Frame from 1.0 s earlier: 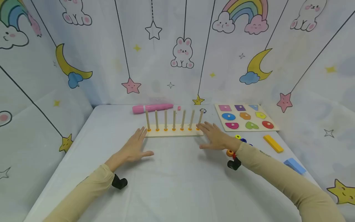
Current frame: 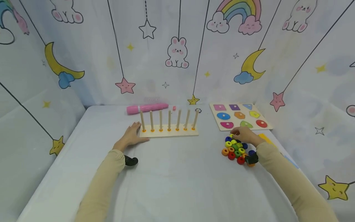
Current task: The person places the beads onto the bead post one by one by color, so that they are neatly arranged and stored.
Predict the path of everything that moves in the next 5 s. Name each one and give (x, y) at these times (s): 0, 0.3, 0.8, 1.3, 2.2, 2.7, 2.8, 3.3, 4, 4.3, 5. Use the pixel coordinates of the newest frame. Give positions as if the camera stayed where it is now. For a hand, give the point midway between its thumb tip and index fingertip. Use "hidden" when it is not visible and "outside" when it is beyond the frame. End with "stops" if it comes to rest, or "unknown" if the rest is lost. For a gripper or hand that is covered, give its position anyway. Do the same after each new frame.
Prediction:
yellow bead: (232, 136) (232, 136) (228, 130) (202, 102) (139, 111) (144, 130) stops
right hand: (233, 135) (233, 136) (230, 129) (203, 102) (139, 109) (141, 108) (142, 108) (165, 101) (221, 113) (231, 128) (228, 142)

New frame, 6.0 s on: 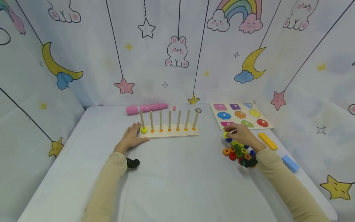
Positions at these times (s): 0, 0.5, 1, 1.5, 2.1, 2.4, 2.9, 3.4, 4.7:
yellow bead: (226, 134) (214, 116) (178, 99) (142, 109) (143, 127) stops
right hand: (226, 133) (215, 114) (179, 96) (143, 106) (138, 109) (141, 108) (177, 100) (217, 112) (236, 141)

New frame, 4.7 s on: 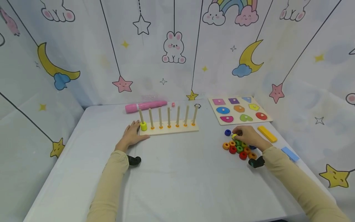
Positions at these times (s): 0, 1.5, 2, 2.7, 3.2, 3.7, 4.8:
yellow bead: (235, 136) (187, 95) (144, 103) (143, 122) stops
right hand: (235, 136) (187, 94) (143, 102) (138, 107) (148, 103) (189, 101) (242, 135)

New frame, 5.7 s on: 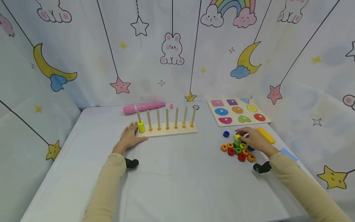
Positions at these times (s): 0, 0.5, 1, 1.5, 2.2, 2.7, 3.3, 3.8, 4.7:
yellow bead: (238, 138) (225, 123) (190, 96) (148, 104) (140, 120) stops
right hand: (239, 135) (224, 124) (188, 97) (145, 104) (135, 109) (141, 107) (193, 102) (227, 115) (244, 143)

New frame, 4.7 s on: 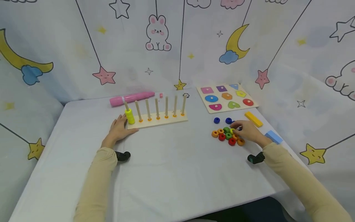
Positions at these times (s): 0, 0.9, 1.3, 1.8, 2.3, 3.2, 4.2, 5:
yellow bead: (232, 131) (233, 130) (221, 111) (176, 91) (131, 97) (127, 109) stops
right hand: (234, 130) (235, 130) (222, 111) (178, 90) (130, 95) (125, 97) (200, 94) (218, 119)

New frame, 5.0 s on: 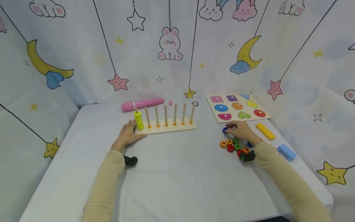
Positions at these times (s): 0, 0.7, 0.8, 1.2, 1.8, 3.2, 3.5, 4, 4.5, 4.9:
blue bead: (225, 130) (225, 124) (223, 120) (211, 107) (187, 95) (149, 126) stops
right hand: (227, 128) (226, 124) (224, 120) (212, 107) (187, 95) (153, 102) (172, 95) (211, 103) (240, 120) (237, 128)

